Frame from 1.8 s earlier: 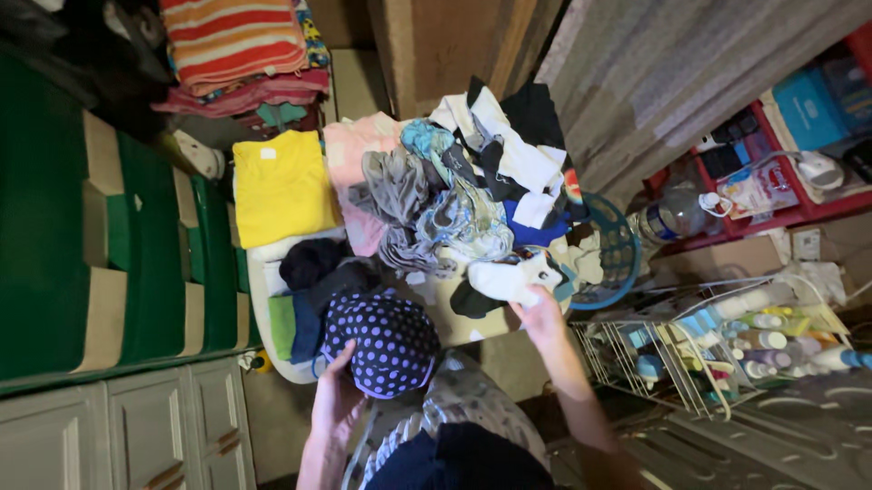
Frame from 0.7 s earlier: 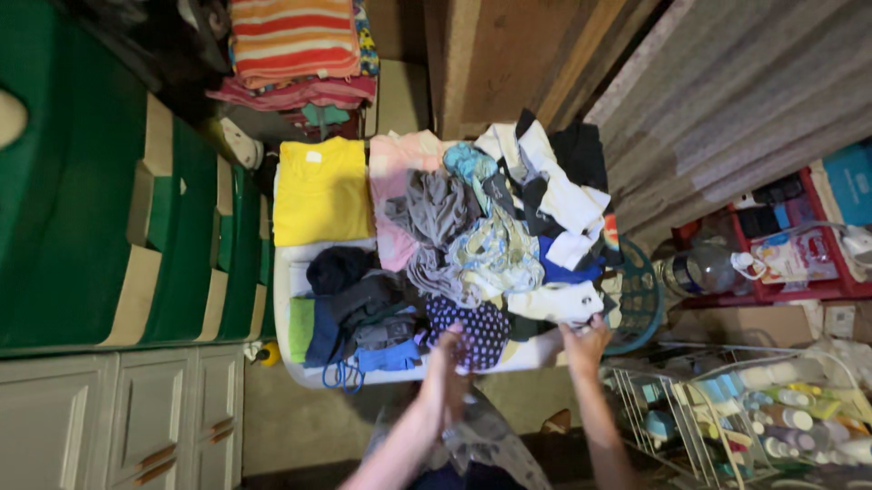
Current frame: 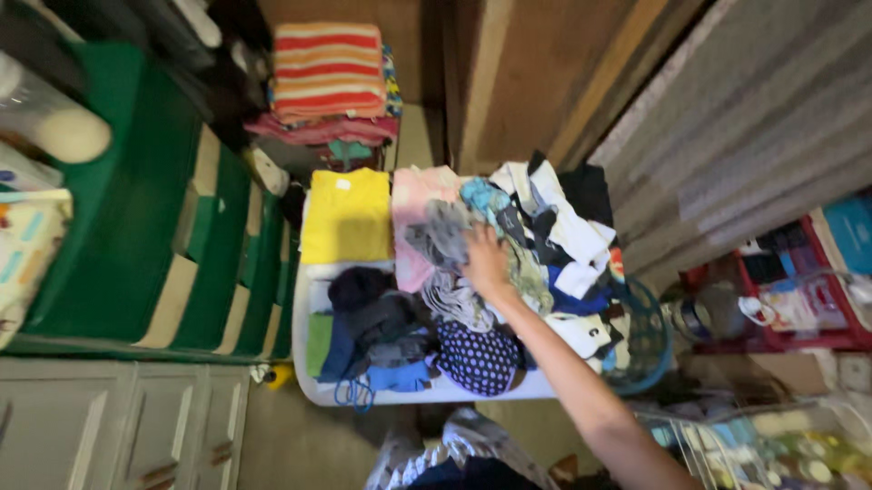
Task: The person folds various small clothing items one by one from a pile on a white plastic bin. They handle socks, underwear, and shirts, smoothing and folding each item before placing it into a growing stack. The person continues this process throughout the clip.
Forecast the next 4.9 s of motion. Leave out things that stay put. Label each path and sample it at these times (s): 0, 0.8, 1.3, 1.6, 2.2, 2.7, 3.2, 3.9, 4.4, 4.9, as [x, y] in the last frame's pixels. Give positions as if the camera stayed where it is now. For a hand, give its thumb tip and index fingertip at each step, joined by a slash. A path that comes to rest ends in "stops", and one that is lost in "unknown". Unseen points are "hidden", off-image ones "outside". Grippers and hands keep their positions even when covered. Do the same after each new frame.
dark gray underwear: [444, 231] [570, 219] [519, 208] [533, 240] [565, 266] [547, 260] [541, 243] [564, 223] stops
light gray underwear with lettered waistband: hidden [550, 167] [517, 251] stops
left hand: [512, 413]/[521, 405] [550, 260]/[525, 241] [542, 219]/[556, 182] [513, 204]/[532, 177] [547, 234]/[546, 206] [460, 254]/[449, 232] [458, 202]/[449, 181] [504, 226]/[487, 220] [511, 232]/[519, 227] [545, 253]/[546, 237]
right hand: [455, 265]/[461, 228] [609, 195]/[608, 174] [561, 214]/[558, 165] [540, 206]/[538, 176] [555, 215]/[555, 204] [647, 268]/[649, 264] [649, 236]/[635, 227] [640, 250]/[648, 241] [600, 261]/[613, 238] [590, 249]/[586, 236]

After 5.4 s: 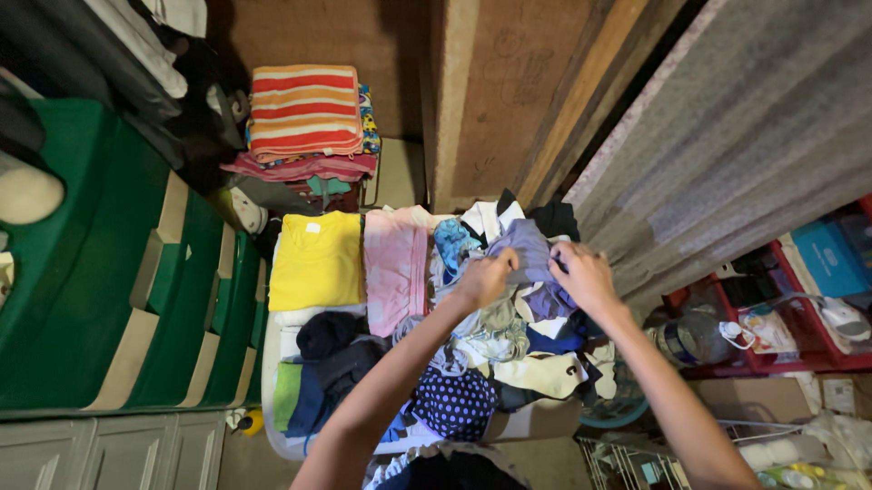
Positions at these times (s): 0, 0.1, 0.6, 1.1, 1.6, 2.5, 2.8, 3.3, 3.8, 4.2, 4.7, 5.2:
dark gray underwear: [526, 250] [524, 248] [518, 241] [526, 237] [547, 255] [521, 290] [527, 294] [525, 291] [528, 307] [516, 286] [508, 294] [519, 301]
left hand: [503, 273]/[511, 263] [501, 275]/[510, 265] [515, 267]/[508, 252] [518, 230]/[520, 219] [537, 228]/[534, 222] [509, 254]/[512, 256] [520, 280]/[524, 262] [504, 333]/[510, 299] [520, 313]/[521, 296] [513, 283]/[516, 262] [503, 298]/[506, 274] [482, 294]/[476, 269]
right hand: [550, 265]/[555, 258] [546, 262]/[553, 254] [534, 255]/[529, 246] [533, 248]/[534, 234] [570, 248]/[565, 233] [528, 280]/[538, 272] [542, 282]/[540, 274] [528, 292]/[542, 284] [531, 309]/[530, 297] [538, 308]/[538, 285] [522, 299]/[519, 283] [543, 290]/[554, 289]

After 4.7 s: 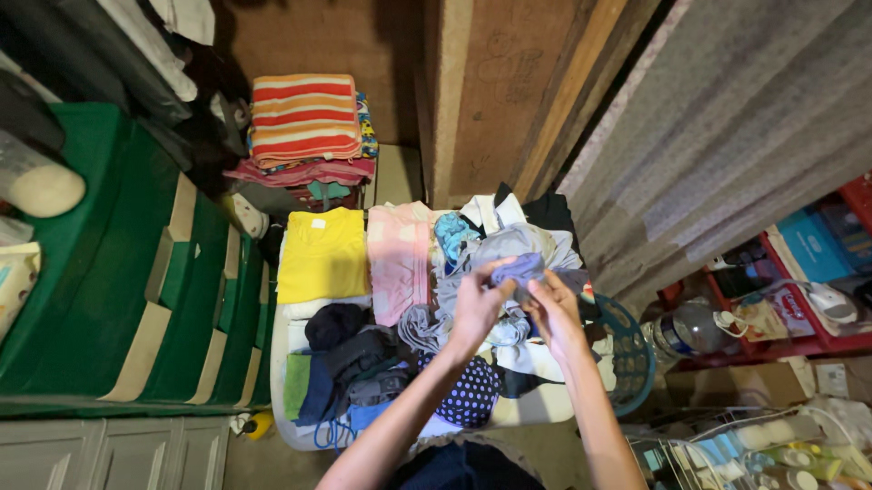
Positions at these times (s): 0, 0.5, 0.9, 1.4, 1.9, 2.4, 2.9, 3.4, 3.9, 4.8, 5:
dark gray underwear: [518, 272] [528, 277] [510, 274] [500, 298] [492, 316] [409, 314] [353, 324] [323, 355] stops
light gray underwear with lettered waistband: [511, 245] [511, 245] [511, 245] [511, 245] [511, 245] [511, 245] [509, 268] [507, 247] [508, 182] [515, 206] [516, 190]
left hand: [512, 280]/[513, 258] [492, 275]/[486, 252] [510, 274]/[507, 258] [500, 287]/[499, 282] [502, 310]/[489, 298] [397, 314]/[396, 294] [357, 327]/[332, 291] [456, 279]/[434, 243] [495, 145]/[498, 103] [514, 214]/[498, 167] [502, 196]/[507, 156]
right hand: [529, 282]/[526, 268] [549, 272]/[559, 271] [527, 280]/[542, 283] [515, 315]/[522, 268] [525, 311]/[522, 275] [441, 371]/[438, 349] [523, 311]/[527, 280] [541, 219]/[539, 217] [538, 162]/[538, 147] [562, 133]/[558, 132] [557, 139]/[554, 139]

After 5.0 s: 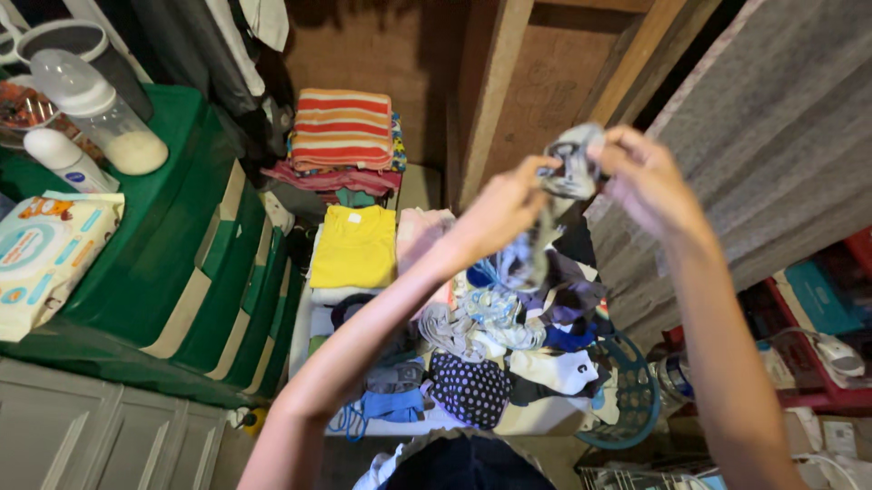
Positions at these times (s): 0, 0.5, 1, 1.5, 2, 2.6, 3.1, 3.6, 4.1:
light gray underwear with lettered waistband: [552, 197] [460, 163] [318, 202] [486, 270] [492, 255] [551, 277] [570, 292] [575, 298] [581, 309]
left hand: [546, 192]/[555, 158] [375, 84]/[380, 86] [400, 112]/[398, 104] [468, 224]/[469, 200] [492, 198]/[487, 200] [494, 286]/[505, 275] [497, 294]/[490, 339] [484, 335]/[490, 322] [478, 383]/[499, 374]
right hand: [600, 148]/[597, 149] [621, 212]/[613, 212] [566, 220]/[565, 197] [516, 205]/[504, 209] [534, 212]/[528, 216] [649, 189]/[650, 202] [666, 230]/[672, 234] [672, 227]/[696, 239] [664, 245]/[690, 241]

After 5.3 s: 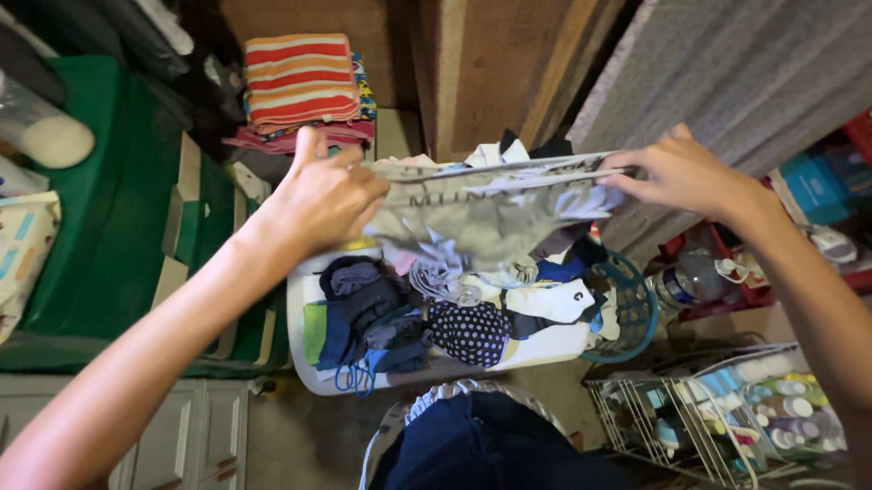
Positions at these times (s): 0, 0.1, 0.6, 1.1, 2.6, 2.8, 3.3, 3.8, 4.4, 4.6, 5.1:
light gray underwear with lettered waistband: [484, 211] [481, 195] [505, 170] [527, 147] [512, 177] [512, 178] [502, 172] [501, 161] [538, 240] [543, 239] [518, 225]
left hand: [379, 201]/[369, 192] [354, 181]/[369, 166] [386, 140]/[363, 131] [442, 174]/[426, 165] [503, 233]/[491, 209] [494, 228]/[494, 207] [490, 190]/[492, 187] [487, 160]/[480, 162] [489, 196]/[483, 197] [492, 202]/[487, 202] [499, 192]/[500, 207]
right hand: [606, 188]/[604, 182] [609, 188]/[601, 176] [630, 153]/[633, 140] [625, 173]/[630, 165] [530, 211]/[530, 198] [530, 208]/[525, 199] [524, 178]/[525, 170] [513, 166]/[511, 158] [611, 239]/[602, 234] [616, 214]/[594, 225] [517, 214]/[512, 203]

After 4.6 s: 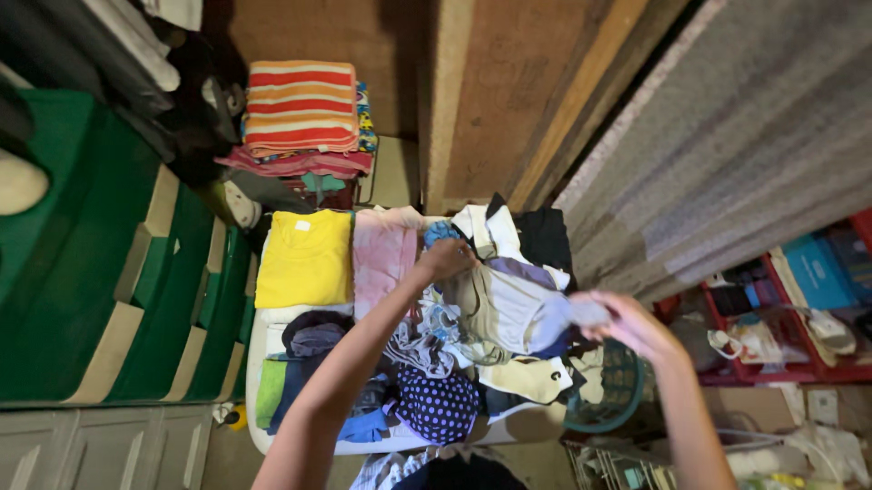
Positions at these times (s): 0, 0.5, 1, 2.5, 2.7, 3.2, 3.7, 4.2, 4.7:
light gray underwear with lettered waistband: [520, 310] [497, 290] [508, 301] [518, 281] [514, 281] [529, 294] [510, 298] [501, 319] [472, 334]
left hand: [474, 262]/[469, 260] [481, 254]/[482, 268] [492, 319]/[500, 273] [497, 290]/[496, 264] [493, 285]/[494, 251] [497, 312]/[511, 288] [490, 308]/[484, 288] [491, 359]/[490, 334] [437, 362]/[434, 329]
right hand: [594, 299]/[573, 305] [497, 279]/[493, 266] [522, 287]/[527, 274] [522, 285]/[532, 284] [530, 281]/[543, 292] [532, 288]/[537, 270] [516, 307]/[515, 293] [513, 299]/[517, 304] [493, 335]/[497, 329]

